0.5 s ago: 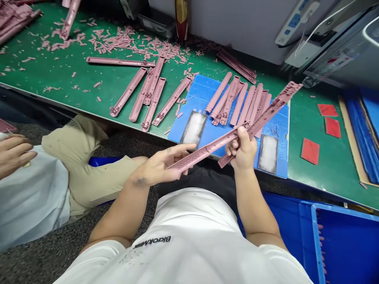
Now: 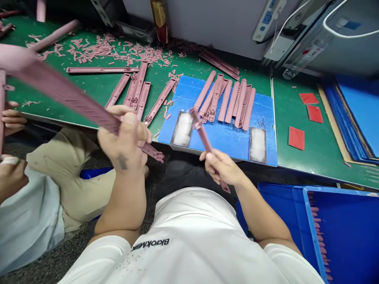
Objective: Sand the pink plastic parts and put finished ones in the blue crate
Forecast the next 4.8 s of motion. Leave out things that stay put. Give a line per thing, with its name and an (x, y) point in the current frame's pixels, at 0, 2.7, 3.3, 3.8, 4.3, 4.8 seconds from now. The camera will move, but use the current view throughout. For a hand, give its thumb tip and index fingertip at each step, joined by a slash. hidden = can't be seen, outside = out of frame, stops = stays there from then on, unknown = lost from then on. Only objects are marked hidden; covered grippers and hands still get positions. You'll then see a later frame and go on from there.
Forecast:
long pink plastic part: (209, 150) hidden (312, 133) (335, 134) (337, 131) (327, 129)
long pink plastic part: (80, 103) (196, 82) (161, 80) (156, 79) (161, 83) (157, 81)
left hand: (141, 115)/(141, 120) (203, 112)/(186, 131) (180, 102)/(168, 123) (185, 106)/(172, 126) stops

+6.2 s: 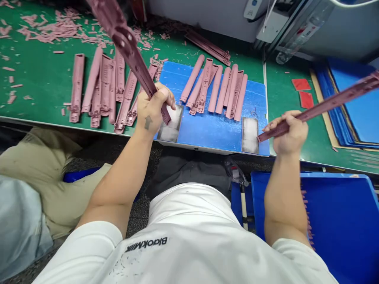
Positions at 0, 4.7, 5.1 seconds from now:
long pink plastic part: (323, 106) (276, 185) (213, 87)
long pink plastic part: (133, 59) (131, 183) (193, 81)
left hand: (166, 87)/(162, 107) (167, 133)/(173, 134) (199, 68)/(203, 69)
right hand: (291, 111)/(288, 120) (259, 139)/(251, 139) (207, 70)/(208, 69)

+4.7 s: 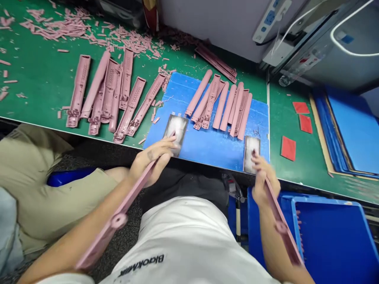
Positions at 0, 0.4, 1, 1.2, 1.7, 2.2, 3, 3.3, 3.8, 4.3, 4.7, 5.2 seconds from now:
long pink plastic part: (277, 213) (220, 102) hidden hidden hidden hidden hidden hidden hidden hidden hidden hidden
long pink plastic part: (127, 205) (200, 94) hidden hidden hidden hidden hidden hidden hidden hidden hidden hidden
long pink plastic part: (147, 104) (147, 104) (147, 104) (147, 104) (124, 82) (100, 97) (316, 165) (315, 167) (322, 157) (332, 146) (314, 168) (323, 160)
long pink plastic part: (97, 83) (97, 83) (97, 83) (97, 83) (97, 83) (80, 99) (134, 84) (117, 76) (228, 101) (188, 89) (119, 85) (128, 85)
left hand: (171, 150)/(176, 150) (207, 84)/(210, 84) (190, 115)/(197, 98) (189, 125)/(193, 117) (89, 137)/(97, 129) (72, 131)/(82, 131) (178, 147)/(171, 143) (158, 119)/(155, 125) (205, 124)/(184, 139) (201, 129)/(182, 145) (168, 104)/(152, 127) (171, 114)/(152, 131)
right hand: (263, 163)/(254, 160) (216, 87)/(215, 85) (204, 121)/(202, 98) (189, 95)/(191, 92) (150, 83)/(155, 87) (155, 121)/(170, 122) (278, 147)/(264, 159) (297, 150)/(279, 163) unknown

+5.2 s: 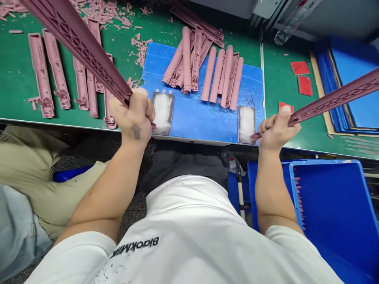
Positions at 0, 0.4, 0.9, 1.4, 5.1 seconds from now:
long pink plastic part: (323, 105) (319, 107) (317, 111) (325, 125) (335, 53)
long pink plastic part: (89, 51) (78, 49) (104, 56) (45, 51) (122, 28)
left hand: (143, 78)/(130, 104) (132, 81)/(122, 101) (151, 98)/(136, 119) (139, 109)/(140, 99) (161, 51)/(160, 87)
right hand: (296, 99)/(280, 122) (295, 97)/(281, 122) (277, 113)/(278, 135) (293, 131)/(293, 118) (284, 68)/(266, 95)

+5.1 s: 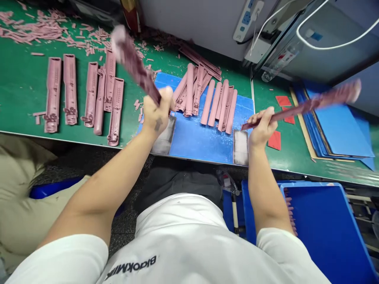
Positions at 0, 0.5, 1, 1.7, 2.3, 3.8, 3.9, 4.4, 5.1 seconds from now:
long pink plastic part: (302, 108) (307, 118) (296, 87) hidden hidden hidden hidden hidden hidden
long pink plastic part: (141, 75) (121, 72) (158, 36) (155, 84) stops
long pink plastic part: (116, 111) (116, 111) (116, 111) (116, 111) (121, 82) (126, 60) (128, 65) (111, 42) (127, 66)
long pink plastic part: (100, 103) (100, 103) (100, 103) (84, 108) (68, 114) (123, 132) (127, 127) (127, 123) (111, 134)
left hand: (172, 95)/(166, 117) (169, 93)/(164, 115) (176, 72)/(172, 87) (112, 78)/(126, 68) (74, 136)/(83, 135) (119, 118)/(117, 117) (128, 130)/(124, 129) (130, 124)/(131, 127) (111, 141)/(118, 134)
right hand: (267, 112)/(255, 128) (265, 112)/(255, 127) (261, 86)/(252, 104) (164, 78)/(171, 87) (130, 88)/(147, 94) (146, 80)/(145, 77) (148, 83)/(148, 83) (134, 74)/(142, 83) (138, 84)/(141, 89)

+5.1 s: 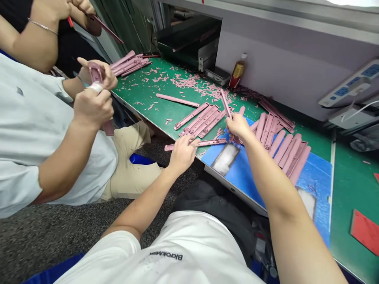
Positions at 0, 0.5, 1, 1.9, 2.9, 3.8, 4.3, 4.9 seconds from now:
long pink plastic part: (228, 110) (224, 112) (228, 109) (193, 104) (213, 90) outside outside outside
long pink plastic part: (197, 144) (193, 145) (163, 138) (184, 149) (204, 145) (204, 145) (204, 145) hidden
long pink plastic part: hidden hidden hidden hidden (195, 124) (227, 122) (231, 105) (266, 106)
left hand: (195, 149)/(199, 146) (181, 143)/(184, 151) (168, 133)/(174, 135) (191, 143)/(189, 153) (192, 151)/(190, 139) (243, 136)/(227, 148) (238, 116)/(235, 125) (258, 117)/(252, 117)
right hand: (225, 120)/(225, 123) (222, 119)/(222, 120) (223, 118)/(225, 115) (193, 113)/(196, 113) (211, 107)/(211, 111) (367, 214)/(351, 230) (364, 195)/(352, 215) (372, 188)/(351, 206)

